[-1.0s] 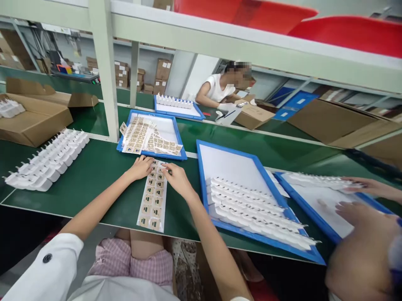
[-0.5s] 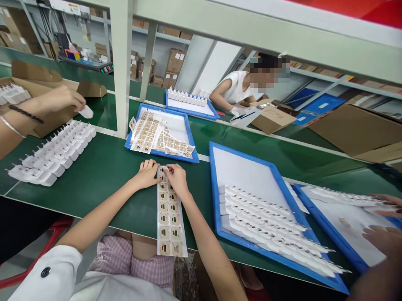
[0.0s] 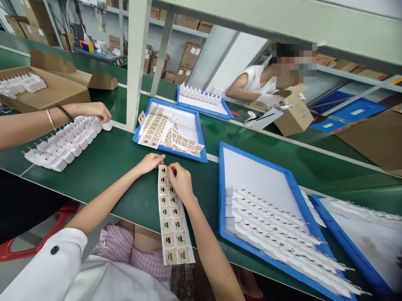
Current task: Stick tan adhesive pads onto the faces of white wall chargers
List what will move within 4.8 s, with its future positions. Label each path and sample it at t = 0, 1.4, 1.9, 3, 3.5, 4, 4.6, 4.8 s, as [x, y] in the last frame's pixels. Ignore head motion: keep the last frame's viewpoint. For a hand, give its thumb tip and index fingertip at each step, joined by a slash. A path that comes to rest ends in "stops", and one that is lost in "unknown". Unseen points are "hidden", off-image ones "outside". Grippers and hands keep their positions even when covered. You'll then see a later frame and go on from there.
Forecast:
white backing sheet of tan pads: [173, 212] [167, 209] [167, 193] stops
tan adhesive pad: [171, 171] [162, 200] [162, 194] [169, 222] [182, 222] [183, 243] [167, 249] [166, 249]
white wall charger: [107, 125] [107, 125] [111, 122] [151, 237] [144, 234] [160, 238] [162, 246] [161, 247]
left hand: [170, 161]/[163, 166] [164, 164]/[163, 161] [124, 132]/[122, 124] [179, 246]/[159, 226] [163, 249]/[152, 217] [166, 258]/[169, 232] [169, 275]/[175, 238] [167, 275]/[175, 239]
right hand: [170, 168]/[167, 170] [166, 194]/[169, 203] [169, 192]/[169, 198] [178, 221]/[175, 237] [176, 230]/[179, 248] [182, 247]/[179, 265] [172, 256]/[171, 270] [171, 255]/[171, 268]

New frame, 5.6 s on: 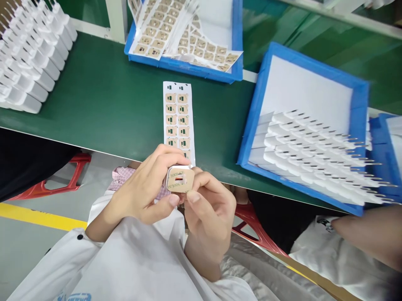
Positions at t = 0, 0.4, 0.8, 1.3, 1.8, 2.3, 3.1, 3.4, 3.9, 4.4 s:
tan adhesive pad: [181, 180] [181, 178] [182, 178] [180, 177] [181, 176] [178, 174] [192, 173] [195, 184] [192, 178] [193, 172]
white wall charger: [177, 177] [178, 175] [179, 176] [178, 174] [180, 173] [178, 172] [190, 170] [193, 180] [191, 176] [193, 171]
left hand: [187, 201]/[196, 166] [184, 203]/[193, 167] [183, 196]/[193, 163] [186, 194]/[193, 165] [187, 192]/[195, 167] [184, 194]/[190, 165] [191, 189]/[202, 164] [199, 209]/[210, 176] [194, 189]/[203, 167] [190, 163]/[200, 163]
right hand: [188, 187]/[189, 197] [187, 186]/[188, 195] [188, 184]/[188, 194] [185, 182]/[189, 194] [190, 179]/[194, 190] [187, 172]/[193, 182] [172, 167]/[197, 174] [187, 172]/[203, 179] [203, 167]/[201, 173] [212, 167]/[203, 167]

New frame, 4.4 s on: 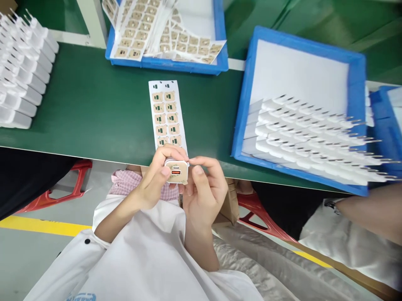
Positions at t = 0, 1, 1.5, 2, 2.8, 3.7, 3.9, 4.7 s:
white backing sheet of tan pads: [167, 124] [167, 124] [167, 124] [167, 124] [168, 135] [155, 131] stops
white wall charger: [177, 171] [370, 163] outside hidden hidden hidden hidden hidden
tan adhesive pad: [158, 97] hidden hidden hidden hidden [155, 122] [153, 141] [160, 143]
left hand: [170, 165]/[183, 162] [210, 167]/[212, 147] [181, 146]/[180, 143] [155, 103]/[156, 104] [153, 105]/[155, 95] [80, 107]/[81, 100] [27, 138]/[4, 134] [79, 156]/[72, 140]
right hand: [195, 165]/[188, 165] [366, 161]/[372, 144] outside unknown

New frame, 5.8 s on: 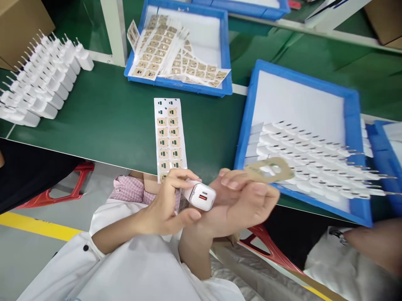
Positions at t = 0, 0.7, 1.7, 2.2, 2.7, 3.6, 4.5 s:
tan adhesive pad: [270, 170] [189, 199] [176, 194] [176, 194] [176, 192] [176, 190] [174, 188]
white wall charger: [201, 196] [173, 191] [170, 190] [171, 190] [171, 189] [172, 187] [172, 185]
left hand: [200, 220]/[196, 189] [181, 216]/[186, 186] [179, 213]/[187, 187] [180, 215]/[186, 187] [181, 214]/[186, 187] [182, 210]/[186, 185] [182, 201]/[185, 183]
right hand: [249, 176]/[236, 194] [199, 197]/[197, 212] [184, 198]/[185, 212] [184, 199]/[185, 212] [183, 198]/[186, 211] [182, 194]/[185, 207] [178, 190]/[181, 203]

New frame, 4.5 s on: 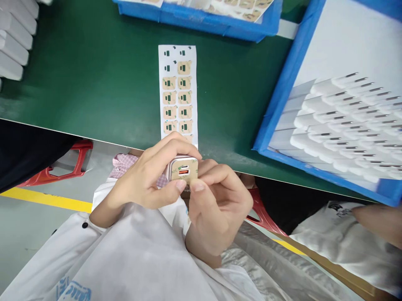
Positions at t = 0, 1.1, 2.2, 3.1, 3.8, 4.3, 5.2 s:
white backing sheet of tan pads: [178, 100] [178, 100] [178, 100] [173, 114] [177, 115] [176, 119] [172, 123]
tan adhesive pad: [185, 171] [178, 159] [198, 173] hidden hidden hidden hidden
white wall charger: [183, 168] [178, 156] [199, 171] outside hidden hidden hidden
tan adhesive pad: [184, 67] [184, 67] [184, 67] [184, 67] hidden hidden [172, 84]
left hand: [199, 191]/[202, 165] [144, 158]/[184, 136] [195, 151]/[214, 163] [155, 113]/[159, 102] [166, 82]/[172, 59] [165, 89]/[169, 71] [165, 101]/[171, 73]
right hand: [190, 174]/[193, 190] [180, 150]/[193, 168] unknown

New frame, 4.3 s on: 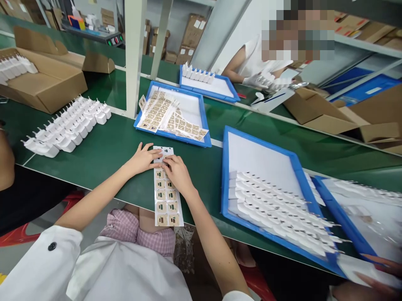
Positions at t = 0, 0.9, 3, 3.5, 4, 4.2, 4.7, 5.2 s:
tan adhesive pad: hidden [165, 164] hidden hidden [246, 250] [232, 241] [204, 223] [209, 220]
white wall charger: hidden hidden [45, 151] [72, 164] [154, 203] [166, 218] [176, 217] [175, 219]
left hand: [161, 166]/[163, 156] [160, 173]/[164, 157] [45, 158]/[51, 149] [73, 171]/[66, 160] [161, 226]/[149, 194] [171, 232]/[164, 206] [180, 231]/[177, 205] [183, 233]/[184, 210]

